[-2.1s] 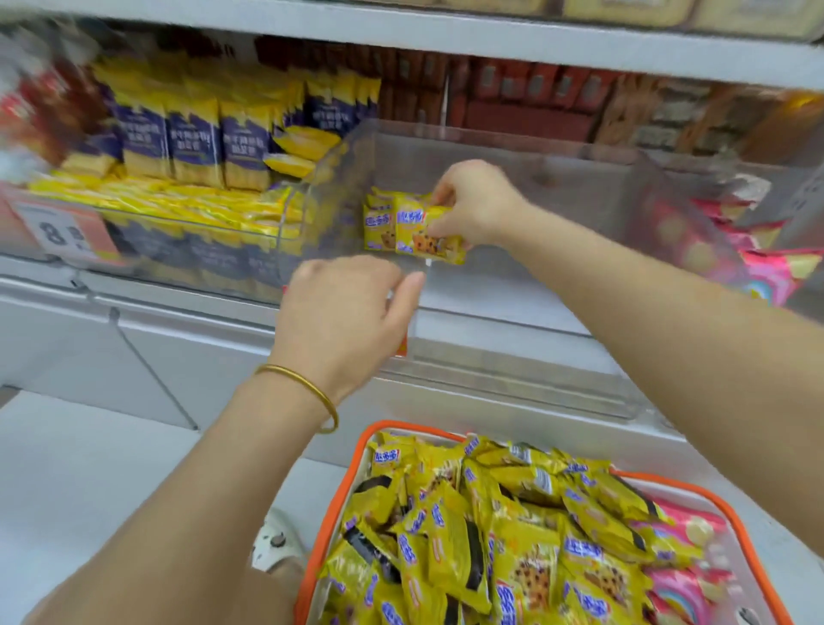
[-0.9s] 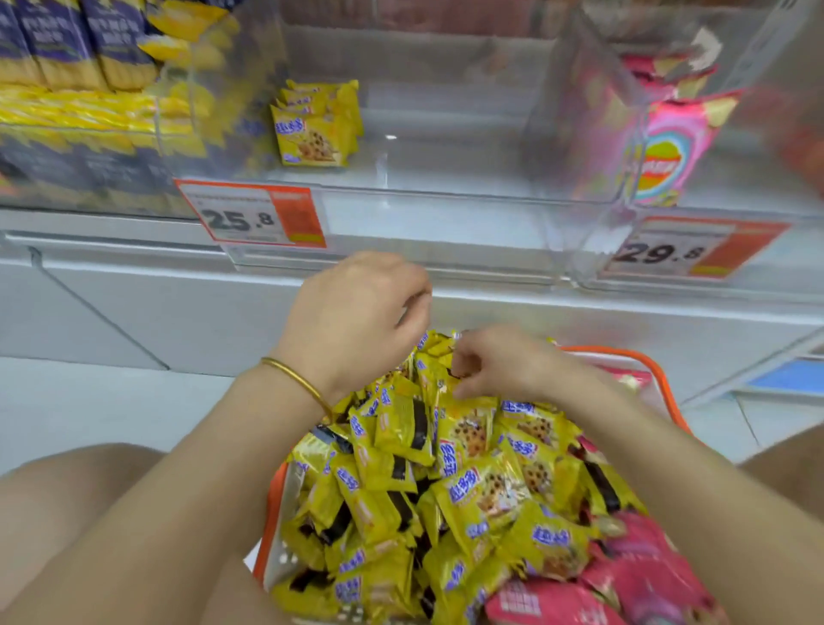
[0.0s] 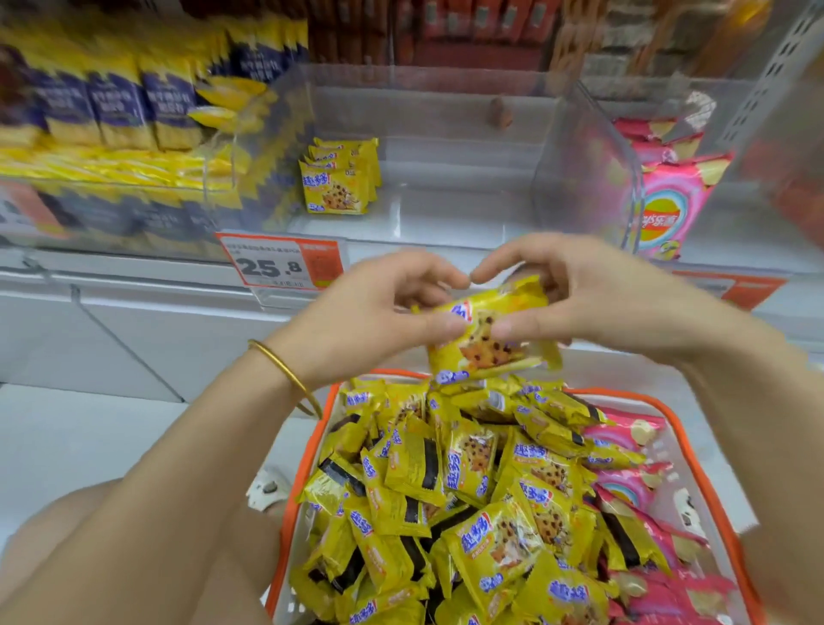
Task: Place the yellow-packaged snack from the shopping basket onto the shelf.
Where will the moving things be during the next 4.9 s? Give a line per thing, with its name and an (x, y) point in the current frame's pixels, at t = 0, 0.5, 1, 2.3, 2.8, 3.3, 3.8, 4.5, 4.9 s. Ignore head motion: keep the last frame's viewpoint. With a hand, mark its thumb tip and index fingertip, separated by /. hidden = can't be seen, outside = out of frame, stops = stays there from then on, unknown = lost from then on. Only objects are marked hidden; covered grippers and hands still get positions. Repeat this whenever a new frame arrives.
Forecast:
yellow cookie packet: (487, 335) (331, 193) (323, 195) (331, 182) stops
yellow cookie packet: (471, 460) (471, 460) (471, 460) (489, 363) (329, 200) (321, 202) (321, 203) (329, 198) (329, 198)
left hand: (470, 327)/(473, 286) (355, 214)/(317, 254) (345, 213)/(318, 254) (480, 359)/(483, 319) (341, 229)/(340, 253) (339, 228)/(338, 258) (341, 222)/(342, 254) (359, 269)/(364, 264) (391, 318)/(396, 329)
right hand: (495, 340)/(471, 289) (330, 189)/(336, 160) (328, 191)/(334, 158) (476, 371)/(476, 313) (332, 198)/(340, 177) (321, 210)/(325, 165) (334, 197)/(336, 180) (392, 324)/(400, 320) (421, 469)/(396, 440)

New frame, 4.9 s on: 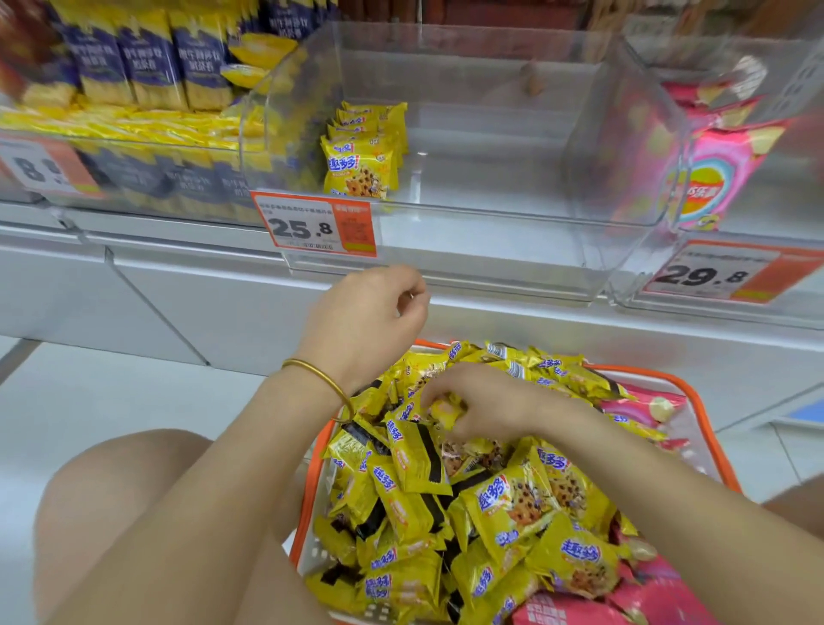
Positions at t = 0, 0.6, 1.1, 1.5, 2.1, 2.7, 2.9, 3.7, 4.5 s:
yellow cookie packet: (444, 412) (460, 196) (345, 170) (338, 172) (364, 173) stops
yellow cookie packet: hidden hidden hidden hidden hidden (553, 376) (518, 353) (333, 176) (339, 176)
left hand: (423, 286)/(426, 297) (417, 161)/(406, 122) (365, 173)/(345, 220) (362, 175)/(349, 216) (469, 311)/(464, 320) (512, 344)/(510, 311) (518, 334)/(516, 286) (341, 182)/(344, 212) (346, 187)/(353, 206)
right hand: (444, 435)/(420, 407) (469, 203)/(469, 179) (340, 161)/(354, 135) (341, 177)/(351, 143) (508, 369)/(505, 355) (560, 355)/(541, 339) (533, 331)/(514, 320) (346, 168)/(332, 142) (340, 196)/(336, 153)

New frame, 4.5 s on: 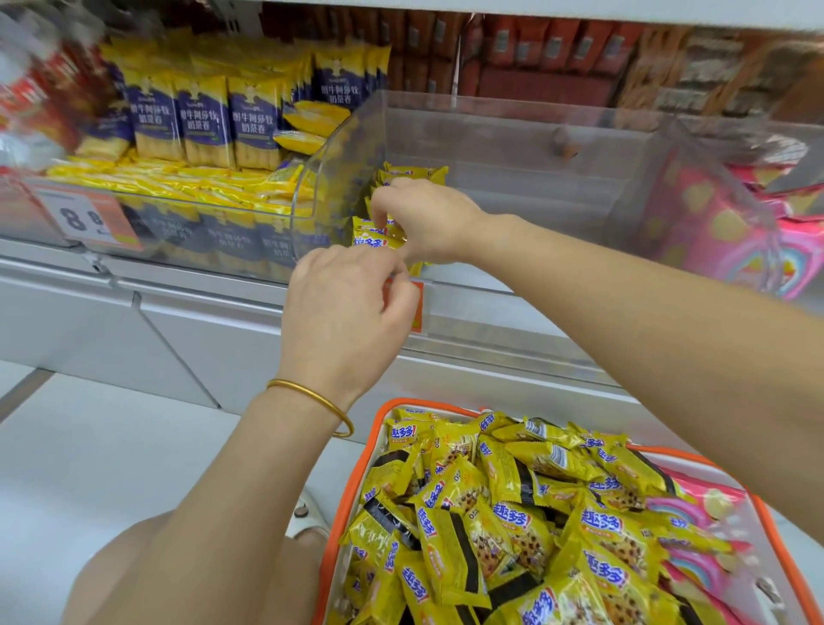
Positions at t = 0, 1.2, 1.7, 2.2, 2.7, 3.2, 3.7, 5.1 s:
yellow cookie packet: (379, 237) (410, 259) (410, 259) hidden hidden hidden hidden hidden
yellow cookie packet: hidden (584, 454) (570, 402) (433, 231) (384, 238) (400, 242) (401, 270) hidden
left hand: (399, 267)/(401, 281) (606, 494)/(591, 411) (581, 461)/(575, 315) (390, 257)/(389, 238) (392, 268)/(396, 270) (408, 269)/(407, 261) (544, 419)/(535, 422) (317, 244)/(348, 197)
right hand: (380, 260)/(379, 217) (594, 417)/(599, 413) (610, 387)/(578, 332) (437, 240)/(431, 200) (398, 259)/(426, 261) (409, 246)/(465, 239) (632, 449)/(617, 452) (394, 261)/(385, 237)

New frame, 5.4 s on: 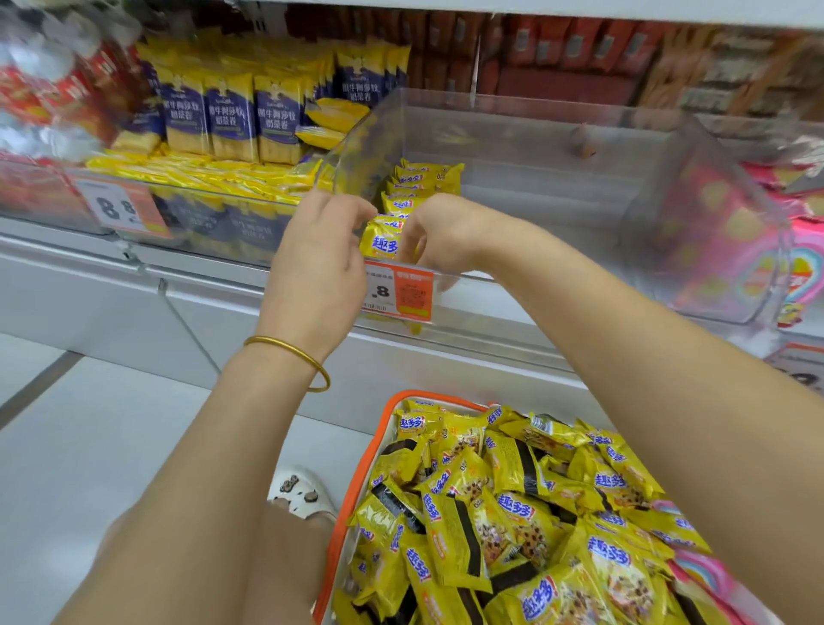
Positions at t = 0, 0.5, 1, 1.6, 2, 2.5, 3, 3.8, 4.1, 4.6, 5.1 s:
yellow cookie packet: (390, 245) (398, 250) (405, 255) (405, 255) (405, 255) hidden hidden hidden hidden hidden hidden
yellow cookie packet: hidden hidden hidden (558, 418) (549, 393) (509, 203) (477, 250) (408, 297) (404, 300) hidden hidden
left hand: (335, 238)/(365, 205) (416, 272)/(446, 254) (521, 384)/(534, 384) (546, 400)/(548, 359) (536, 347)/(546, 316) (402, 254)/(402, 256) (385, 254)/(385, 265) (396, 250)/(396, 254) (363, 234)/(402, 254) (519, 391)/(552, 399) (552, 419)/(567, 422)
right hand: (419, 266)/(398, 268) (520, 265)/(502, 257) (548, 441)/(553, 419) (570, 413)/(558, 424) (548, 360)/(525, 333) (519, 187)/(507, 176) (487, 252)/(488, 233) (427, 287)/(418, 288) (426, 278)/(421, 277) (605, 395)/(583, 403) (647, 467)/(626, 436)

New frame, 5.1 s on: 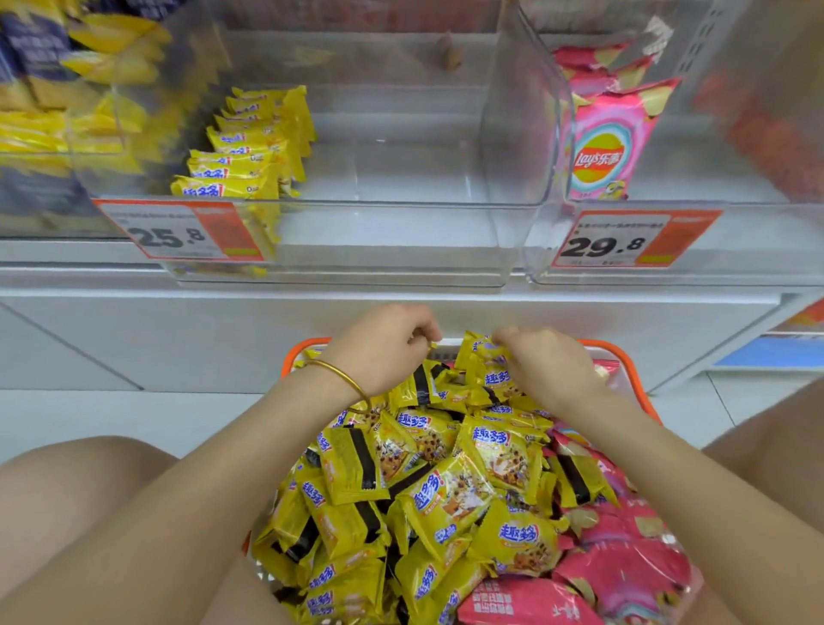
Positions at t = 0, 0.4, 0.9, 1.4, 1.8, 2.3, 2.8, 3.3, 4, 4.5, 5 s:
yellow cookie packet: (487, 365) (465, 336) (356, 130) (329, 120) (336, 112) stops
yellow cookie packet: hidden hidden hidden hidden hidden (456, 390) (455, 345) (338, 133) stops
yellow cookie packet: hidden hidden hidden hidden hidden hidden (560, 408) (560, 408) (560, 408) (560, 408) (539, 400)
left hand: (420, 333)/(438, 333) (449, 307)/(450, 286) (276, 146)/(280, 176) (265, 156)/(292, 166) (260, 147)/(280, 151) (399, 328)/(403, 337) (436, 341)/(444, 299) (289, 151)/(277, 184) (277, 141)/(283, 140) (421, 308)/(425, 308) (436, 338)/(437, 347)
right hand: (520, 357)/(502, 335) (438, 341)/(444, 314) (350, 128)/(359, 117) (338, 118)/(335, 81) (335, 71)/(310, 54) (463, 392)/(469, 384) (443, 323)/(436, 325) (335, 136)/(343, 103) (353, 96)/(332, 72) (478, 348)/(462, 342) (540, 418)/(528, 367)

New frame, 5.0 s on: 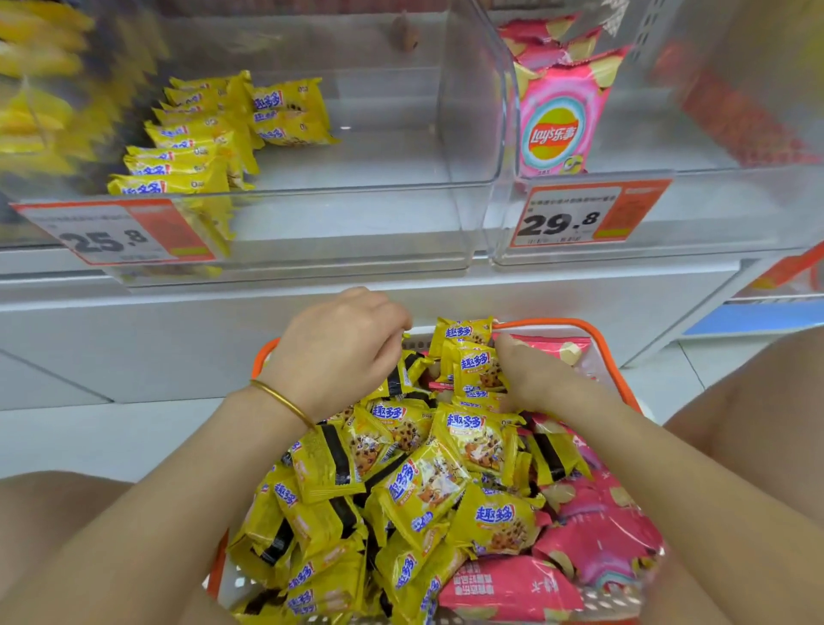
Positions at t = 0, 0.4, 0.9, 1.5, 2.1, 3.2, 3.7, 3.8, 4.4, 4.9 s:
yellow cookie packet: (510, 382) (487, 375) (426, 312) (297, 141) (281, 133) (283, 132) (283, 132) (283, 132) hidden hidden
yellow cookie packet: (474, 438) (474, 438) (474, 438) (474, 438) (474, 438) (466, 433) (461, 343) (438, 284) (286, 141) (275, 134)
left hand: (398, 328)/(401, 337) (440, 364)/(439, 331) (436, 356)/(422, 282) (232, 139)/(219, 176) (234, 157)/(197, 191) (429, 342)/(425, 348) (465, 343)/(457, 286) (418, 262)/(413, 204) (218, 149)/(176, 198) (206, 135)/(200, 172)
right hand: (514, 399)/(501, 350) (502, 363)/(472, 327) (452, 307)/(428, 308) (286, 141)/(290, 125) (275, 102)/(261, 104) (469, 459)/(468, 413) (465, 374)/(453, 343) (439, 306)/(415, 286) (280, 144)/(270, 105) (285, 117)/(266, 72)

